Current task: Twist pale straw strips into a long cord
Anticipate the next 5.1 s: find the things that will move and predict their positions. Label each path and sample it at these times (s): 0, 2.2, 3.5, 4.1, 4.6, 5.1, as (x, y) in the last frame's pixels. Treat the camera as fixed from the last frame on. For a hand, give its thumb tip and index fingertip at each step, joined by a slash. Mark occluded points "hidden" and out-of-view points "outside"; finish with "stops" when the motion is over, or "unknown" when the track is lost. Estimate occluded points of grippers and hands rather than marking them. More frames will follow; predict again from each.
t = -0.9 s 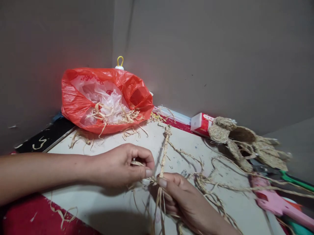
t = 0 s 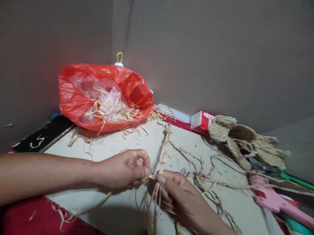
braided pale straw cord: (163, 159) (160, 162) (154, 163) (154, 163) (157, 164) (159, 165)
left hand: (159, 172)/(149, 169) (150, 172)/(158, 163) (150, 182)/(140, 189) (144, 184)/(135, 185) (147, 185)/(140, 193) (157, 185)/(152, 198)

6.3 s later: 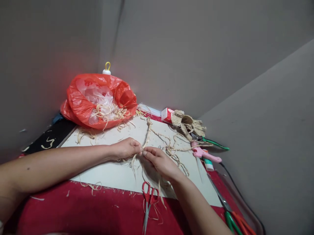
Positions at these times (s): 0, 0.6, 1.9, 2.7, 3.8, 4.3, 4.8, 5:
left hand: (149, 151)/(141, 155) (149, 157)/(141, 160) (145, 158)/(144, 162) (142, 157)/(142, 165) (147, 157)/(142, 165) (149, 158)/(145, 166) (151, 153)/(145, 160) (153, 152)/(146, 161)
right hand: (140, 152)/(142, 158) (145, 154)/(152, 162) (144, 154)/(148, 163) (144, 158)/(147, 166) (144, 161)/(147, 174) (141, 169)/(139, 176) (170, 161)/(168, 174) (154, 149)/(150, 148)

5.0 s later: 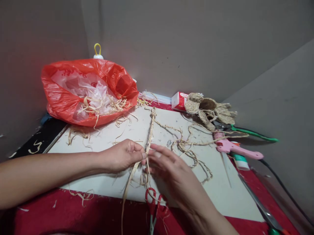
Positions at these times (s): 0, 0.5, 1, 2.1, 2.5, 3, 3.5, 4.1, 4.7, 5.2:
left hand: (154, 154)/(145, 166) (151, 157)/(144, 167) (145, 159)/(142, 170) (142, 148)/(143, 152) (141, 162)/(144, 171) (148, 160)/(143, 167) (146, 161)/(141, 169) (147, 164)/(144, 173) (146, 159)/(145, 169) (146, 160)/(145, 171)
right hand: (155, 151)/(151, 147) (145, 159)/(144, 168) (143, 156)/(152, 170) (144, 156)/(148, 167) (143, 158)/(145, 169) (147, 162)/(146, 172) (148, 162)/(156, 177) (144, 169)/(145, 184) (161, 155)/(154, 150) (198, 117)/(198, 125)

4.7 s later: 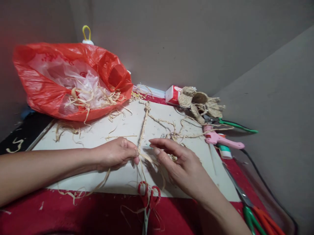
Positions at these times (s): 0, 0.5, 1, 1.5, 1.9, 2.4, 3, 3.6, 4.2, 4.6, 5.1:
loose pale straw strip: (202, 188) (202, 188) (202, 188) (198, 200) hidden (134, 161) hidden hidden hidden hidden hidden
left hand: (139, 154)/(138, 164) (139, 155)/(138, 166) (140, 155)/(139, 165) (141, 154)/(139, 166) (141, 155)/(139, 166) (140, 157)/(140, 168) (143, 156)/(139, 168) (144, 156)/(136, 164) (142, 156)/(133, 166) (144, 158)/(133, 168) (143, 158)/(139, 169)
right hand: (154, 150)/(147, 144) (192, 110)/(192, 118) (194, 178)/(193, 183) (189, 186)/(192, 193) (181, 179)/(182, 190) (142, 160)/(147, 172) (141, 162)/(143, 170) (148, 155)/(146, 149) (142, 161)/(147, 178) (138, 170)/(142, 183) (123, 201)/(130, 205)

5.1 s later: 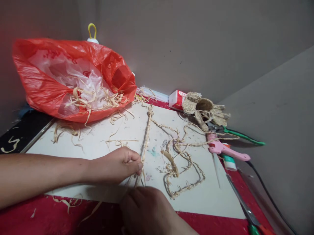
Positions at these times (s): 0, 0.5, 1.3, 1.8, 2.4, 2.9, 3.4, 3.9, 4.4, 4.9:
left hand: (146, 167)/(140, 179) (147, 163)/(141, 175) (140, 167)/(130, 173) (145, 172)/(142, 184) (148, 176)/(149, 184) (145, 165)/(142, 174) (141, 167)/(143, 182) (146, 167)/(139, 181) (146, 169)/(139, 182) (154, 174)/(150, 186)
right hand: (121, 211)/(129, 216) (153, 162)/(148, 166) (140, 163)/(149, 181) (141, 161)/(143, 180) (140, 164)/(141, 180) (142, 165)/(139, 178) (142, 166)/(143, 181) (143, 170)/(137, 182) (140, 185)/(146, 203) (135, 198)/(132, 200)

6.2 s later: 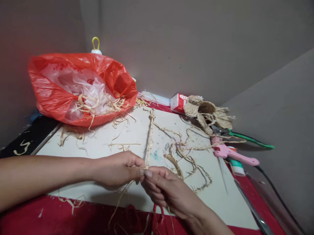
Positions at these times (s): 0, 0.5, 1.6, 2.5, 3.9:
left hand: (148, 172)/(139, 181) (145, 175)/(141, 188) (145, 165)/(148, 166) (146, 173)/(140, 186) (151, 173)/(146, 185)
right hand: (146, 170)/(150, 187) (144, 167)/(142, 182) (147, 169)/(144, 184) (145, 177)/(138, 187) (149, 213)/(150, 218)

